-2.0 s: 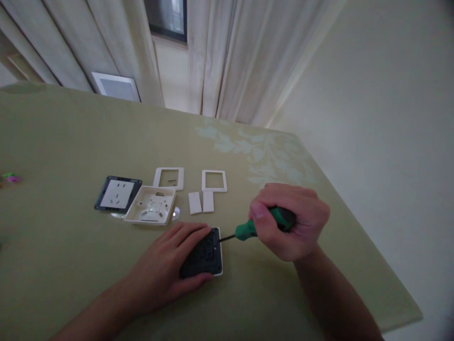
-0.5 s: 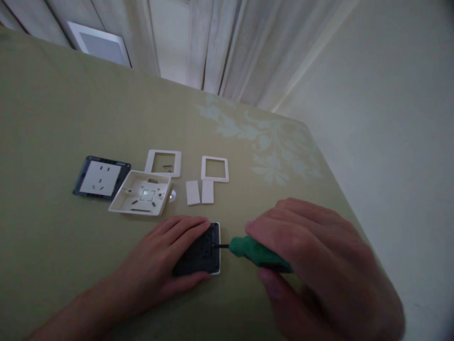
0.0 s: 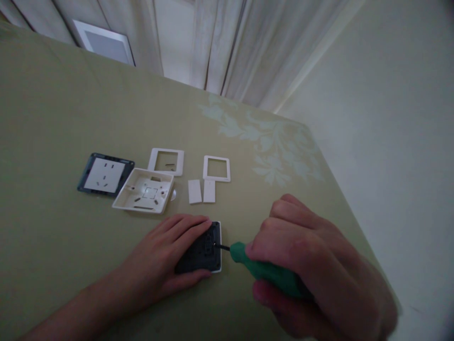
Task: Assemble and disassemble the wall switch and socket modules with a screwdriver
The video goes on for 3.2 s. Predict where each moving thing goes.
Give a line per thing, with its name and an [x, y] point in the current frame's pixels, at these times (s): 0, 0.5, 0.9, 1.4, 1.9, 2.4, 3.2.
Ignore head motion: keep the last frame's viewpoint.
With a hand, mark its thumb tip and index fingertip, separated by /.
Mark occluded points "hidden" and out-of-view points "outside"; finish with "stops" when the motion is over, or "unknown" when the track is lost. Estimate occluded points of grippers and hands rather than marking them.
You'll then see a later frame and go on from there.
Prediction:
green-handled screwdriver: [261, 268] [262, 277] [263, 270] [260, 255] [265, 285] [261, 276] [250, 262]
right hand: [244, 279]/[248, 266] [250, 272]/[256, 275] [256, 278]/[262, 278] [246, 266]/[264, 266] [253, 293]/[250, 286] [249, 273]/[255, 281] [254, 263]/[257, 273]

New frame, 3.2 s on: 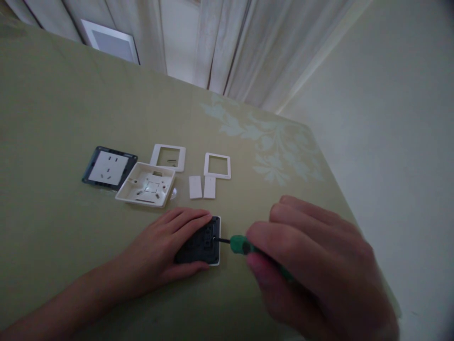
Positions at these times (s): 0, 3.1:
left hand: [204, 261]/[215, 218] [206, 220]/[203, 226]
right hand: [253, 249]/[255, 260] [240, 265]/[212, 245]

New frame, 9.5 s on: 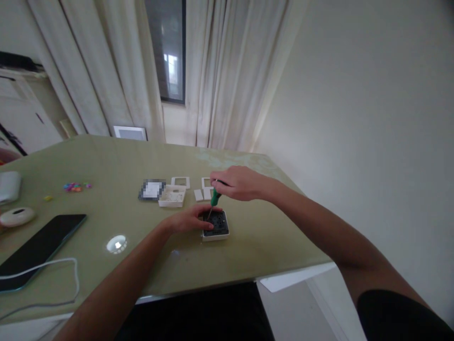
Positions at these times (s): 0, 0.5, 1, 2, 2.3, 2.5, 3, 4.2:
green-handled screwdriver: [215, 197] [211, 197] [212, 197] [215, 195] [211, 195] [214, 194] [214, 195] [242, 186]
left hand: [214, 229]/[222, 211] [213, 229]/[222, 211] [213, 229]/[222, 212] [216, 214]/[213, 214] [215, 213]/[215, 214] [217, 216]/[213, 210] [214, 211]/[213, 210] [214, 235]/[219, 213]
right hand: [211, 186]/[215, 190] [202, 186]/[204, 184] [210, 187]/[202, 183] [204, 189]/[207, 184] [203, 190]/[206, 184] [203, 189]/[206, 184] [205, 189]/[207, 184] [245, 180]/[243, 180]

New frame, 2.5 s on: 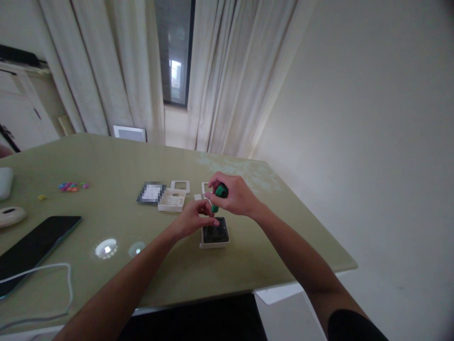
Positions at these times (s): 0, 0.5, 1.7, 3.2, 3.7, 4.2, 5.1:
green-handled screwdriver: [217, 201] [216, 201] [242, 193] [230, 204] stops
black switch module: [216, 231] [216, 231] [214, 229] [212, 226] stops
white mounting box: [216, 242] [216, 242] [214, 238] [209, 236] [208, 234] stops
left hand: [218, 222]/[214, 216] [215, 217]/[214, 216] [214, 242]/[219, 220] [214, 235]/[217, 216] [213, 233]/[215, 217] [212, 231]/[215, 212] [213, 234]/[216, 220]
right hand: [207, 195]/[210, 190] [208, 195]/[210, 190] [246, 187]/[243, 187] [232, 194]/[229, 193] stops

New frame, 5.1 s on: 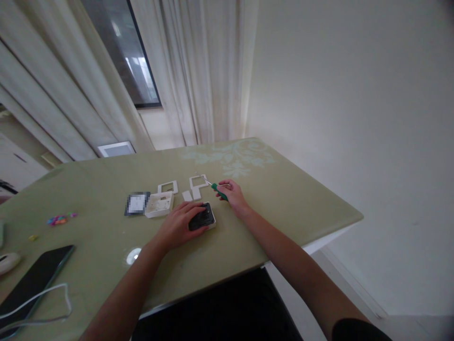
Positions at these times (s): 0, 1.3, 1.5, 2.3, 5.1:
green-handled screwdriver: [218, 190] [215, 190] [214, 191] [216, 193] [222, 201]
black switch module: [201, 217] [181, 203] [168, 200] [158, 200] [223, 170]
left hand: [206, 226]/[207, 211] [178, 198]/[188, 189] [158, 194]/[175, 185] [149, 199]/[155, 186] [193, 159]/[194, 162]
right hand: [216, 183]/[216, 183] [214, 187]/[214, 186] [212, 189]/[213, 187] [214, 193]/[216, 190] [230, 173]/[226, 175]

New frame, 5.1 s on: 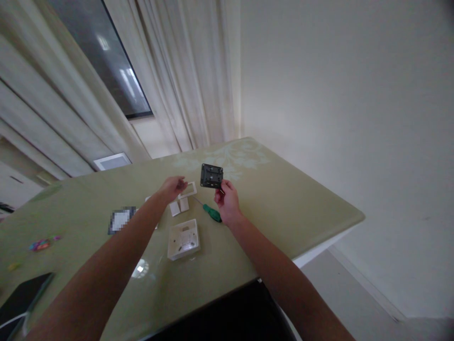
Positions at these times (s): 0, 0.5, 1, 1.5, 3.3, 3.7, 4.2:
green-handled screwdriver: [209, 210] [209, 210] [209, 210] [209, 210] [208, 194] [210, 195] [210, 197]
black switch module: [211, 176] [213, 180] [213, 185] [208, 190] [203, 196] [204, 197] [205, 200]
white mounting box: [184, 239] [184, 239] [184, 239] [190, 231] [195, 223] stops
left hand: [181, 167]/[183, 169] [190, 172]/[189, 173] [185, 246]/[190, 212] [188, 246]/[192, 215] [185, 196]/[185, 192] [187, 201]/[187, 198] [189, 208]/[188, 203]
right hand: [218, 179]/[215, 181] [220, 180]/[217, 183] [218, 180]/[220, 180] [211, 188]/[214, 187] [202, 198]/[204, 192] [202, 198]/[204, 194] [204, 199]/[207, 195]

